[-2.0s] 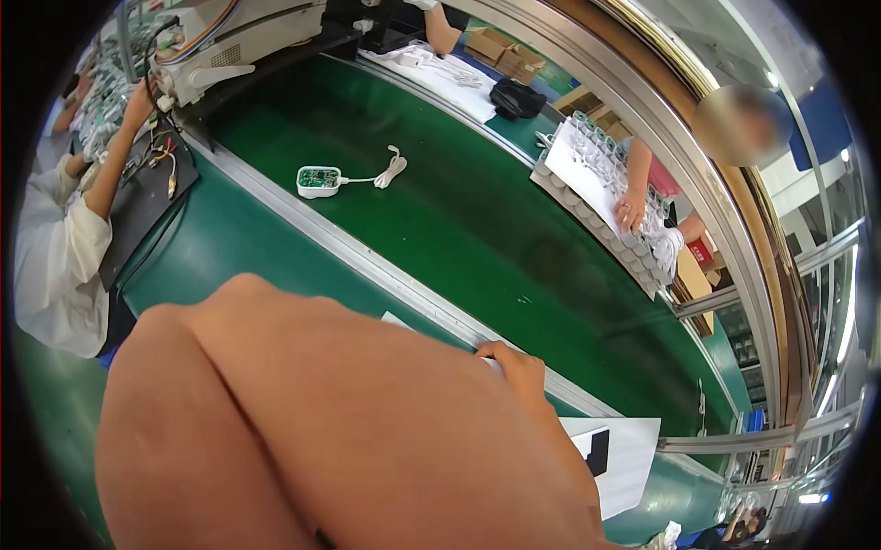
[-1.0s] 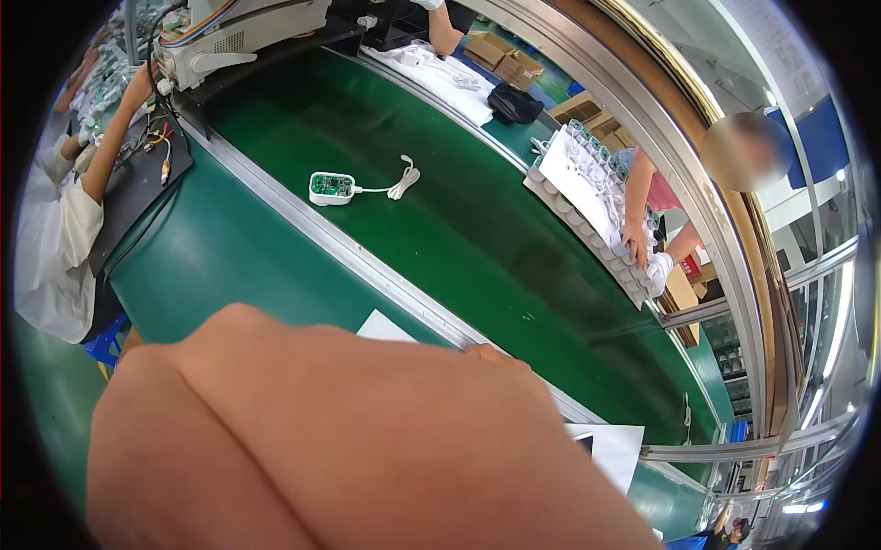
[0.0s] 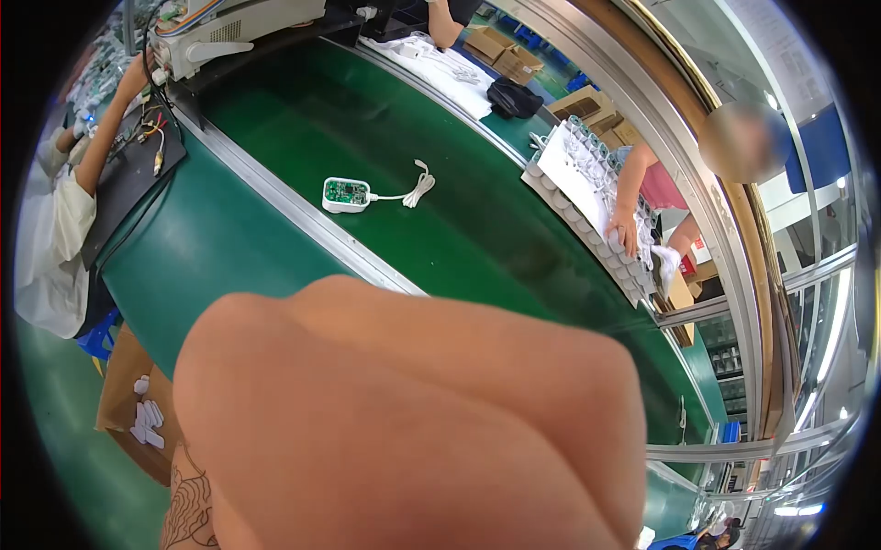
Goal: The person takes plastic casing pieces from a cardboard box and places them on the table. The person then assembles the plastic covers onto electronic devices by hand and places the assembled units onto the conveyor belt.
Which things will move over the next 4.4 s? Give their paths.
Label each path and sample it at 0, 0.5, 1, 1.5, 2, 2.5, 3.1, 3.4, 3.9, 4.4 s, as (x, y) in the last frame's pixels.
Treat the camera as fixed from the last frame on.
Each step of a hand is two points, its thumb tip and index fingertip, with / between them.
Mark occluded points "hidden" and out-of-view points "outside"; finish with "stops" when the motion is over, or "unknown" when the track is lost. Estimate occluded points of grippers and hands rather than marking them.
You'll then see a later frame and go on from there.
white power adapter with cable: (346, 194) (346, 194) (346, 194) (346, 194) (346, 194) (346, 194) (346, 194) (346, 194) (346, 194) (455, 288)
white plastic cover: hidden (469, 372) (470, 372) (466, 369) (467, 369) (468, 369) (470, 371) (472, 371) (471, 372) (509, 336)
left hand: outside outside outside/(727, 494) outside/(692, 492) outside/(673, 517) outside/(643, 521) outside/(531, 538) outside (495, 519)/(483, 543) (472, 288)/(461, 265)
right hand: (459, 360)/(466, 355) (460, 363)/(467, 360) (462, 362)/(468, 359) (458, 358)/(464, 355) (458, 359)/(466, 355) (461, 364)/(468, 359) (464, 367)/(472, 362) (465, 366)/(473, 361) (463, 365)/(471, 362) (498, 339)/(514, 313)

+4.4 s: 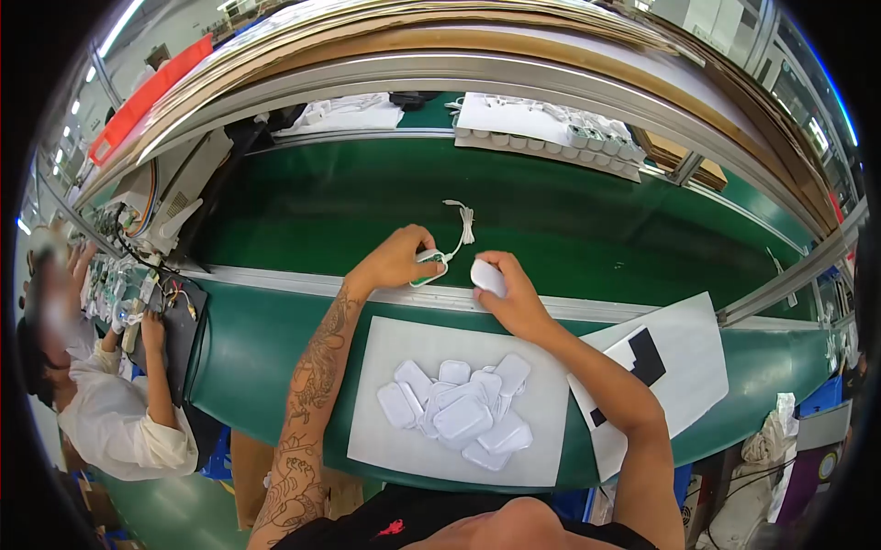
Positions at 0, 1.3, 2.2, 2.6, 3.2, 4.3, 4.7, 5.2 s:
white power adapter with cable: (428, 267) (477, 257) (482, 255) (487, 258) (559, 207) (599, 258) stops
white plastic cover: (487, 278) (495, 252) (489, 247) (495, 249) (559, 206) (600, 257) stops
white power adapter with cable: hidden hidden (234, 250) (234, 250) (234, 250) (275, 242) (443, 274) (468, 298)
white plastic cover: (453, 371) (453, 371) (453, 371) (453, 371) (453, 371) (455, 369) (471, 294) (483, 280)
left hand: (440, 259)/(424, 247) (481, 272)/(476, 242) (473, 260)/(469, 231) (475, 262)/(473, 235) (455, 239)/(461, 236) (282, 243)/(265, 239) (405, 244)/(423, 246) (445, 293)/(454, 283)
right hand: (478, 286)/(481, 256) (491, 272)/(492, 240) (486, 268)/(494, 241) (488, 271)/(494, 248) (561, 213)/(564, 211) (463, 365)/(465, 355) (476, 298)/(469, 271) (471, 288)/(474, 276)

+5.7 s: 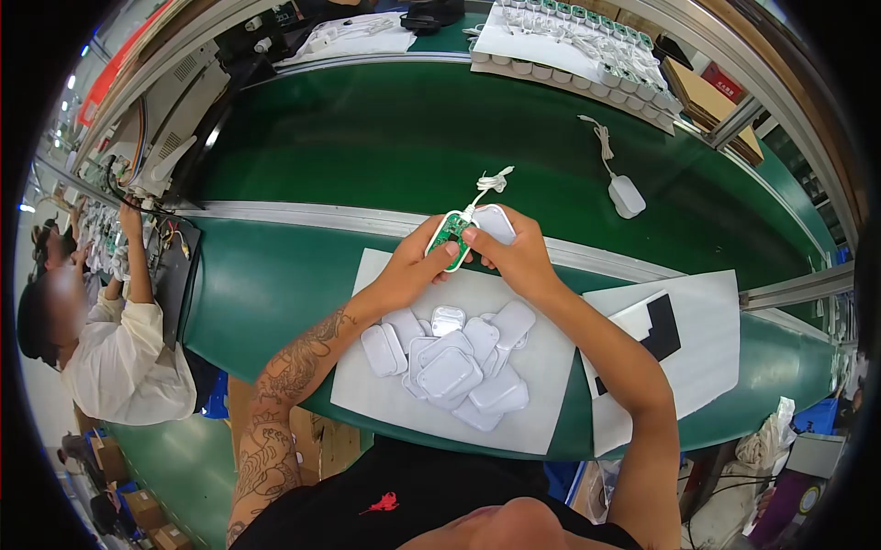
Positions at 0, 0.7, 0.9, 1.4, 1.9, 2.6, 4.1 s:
white power adapter with cable: (449, 241) (444, 241) (444, 240) (444, 245) (426, 233) (420, 238) (451, 235)
white plastic cover: (493, 224) (494, 227) (494, 225) (492, 225) (466, 216) (452, 235) (458, 226)
left hand: (457, 244)/(464, 226) (454, 237)/(464, 228) (453, 236)/(466, 230) (456, 243)/(467, 243) (446, 235)/(446, 208) (459, 261)/(448, 211) (455, 246)/(455, 209)
right hand: (466, 230)/(467, 228) (466, 233)/(469, 229) (466, 233)/(469, 228) (468, 232)/(470, 221) (471, 231)/(470, 199) (456, 255)/(461, 212) (470, 250)/(478, 216)

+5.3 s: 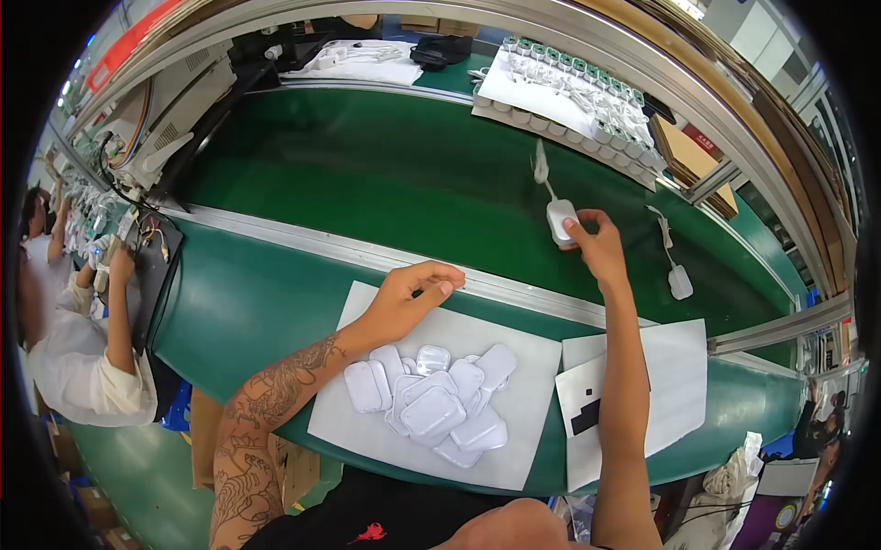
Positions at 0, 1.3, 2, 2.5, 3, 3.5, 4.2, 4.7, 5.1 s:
white power adapter with cable: (562, 223) (565, 243) stops
white plastic cover: (563, 220) (568, 241) stops
white power adapter with cable: hidden hidden (205, 196) (205, 196) (205, 196) (205, 196) (313, 183) (462, 239) (466, 262)
white plastic cover: (432, 359) (432, 359) (432, 359) (432, 359) (433, 353) (443, 342) (466, 266) (490, 250) (478, 247)
left hand: (448, 289)/(459, 280) (447, 297)/(453, 300) (445, 288)/(451, 292) (427, 259)/(436, 268) (428, 259)/(437, 267) (353, 192)/(365, 190) (329, 188)/(322, 187) (429, 228)/(453, 227) (463, 276)/(456, 231)
right hand: (568, 221)/(576, 219) (468, 294)/(468, 292) (466, 300)/(466, 297) (466, 299)/(466, 297) (435, 358)/(425, 336) (450, 337)/(437, 317) (476, 271)/(484, 263) (497, 253)/(483, 245) (487, 261)/(480, 236)

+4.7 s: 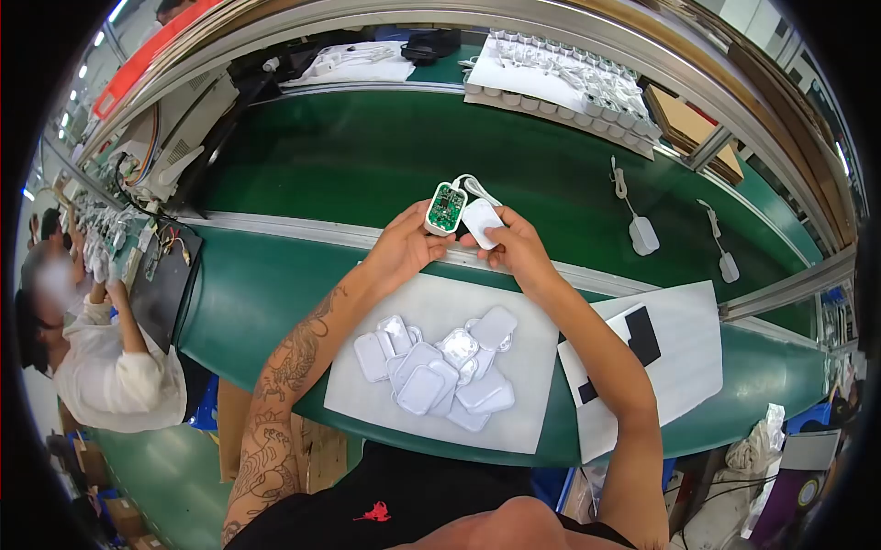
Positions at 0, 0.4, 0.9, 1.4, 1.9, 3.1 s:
white power adapter with cable: (445, 208) (449, 227) (443, 228) (456, 229) (462, 238) (545, 212)
white plastic cover: (483, 223) (468, 218) (459, 228) (461, 221) (468, 231) (547, 210)
left hand: (423, 206)/(446, 204) (457, 247)/(449, 207) (459, 251)/(450, 212) (446, 233)/(442, 207) (454, 244)/(450, 216) (453, 248)/(458, 250)
right hand: (489, 224)/(477, 219) (477, 231)/(471, 209) (466, 251)/(460, 220) (465, 243)/(478, 208) (472, 251)/(480, 224) (460, 271)/(473, 266)

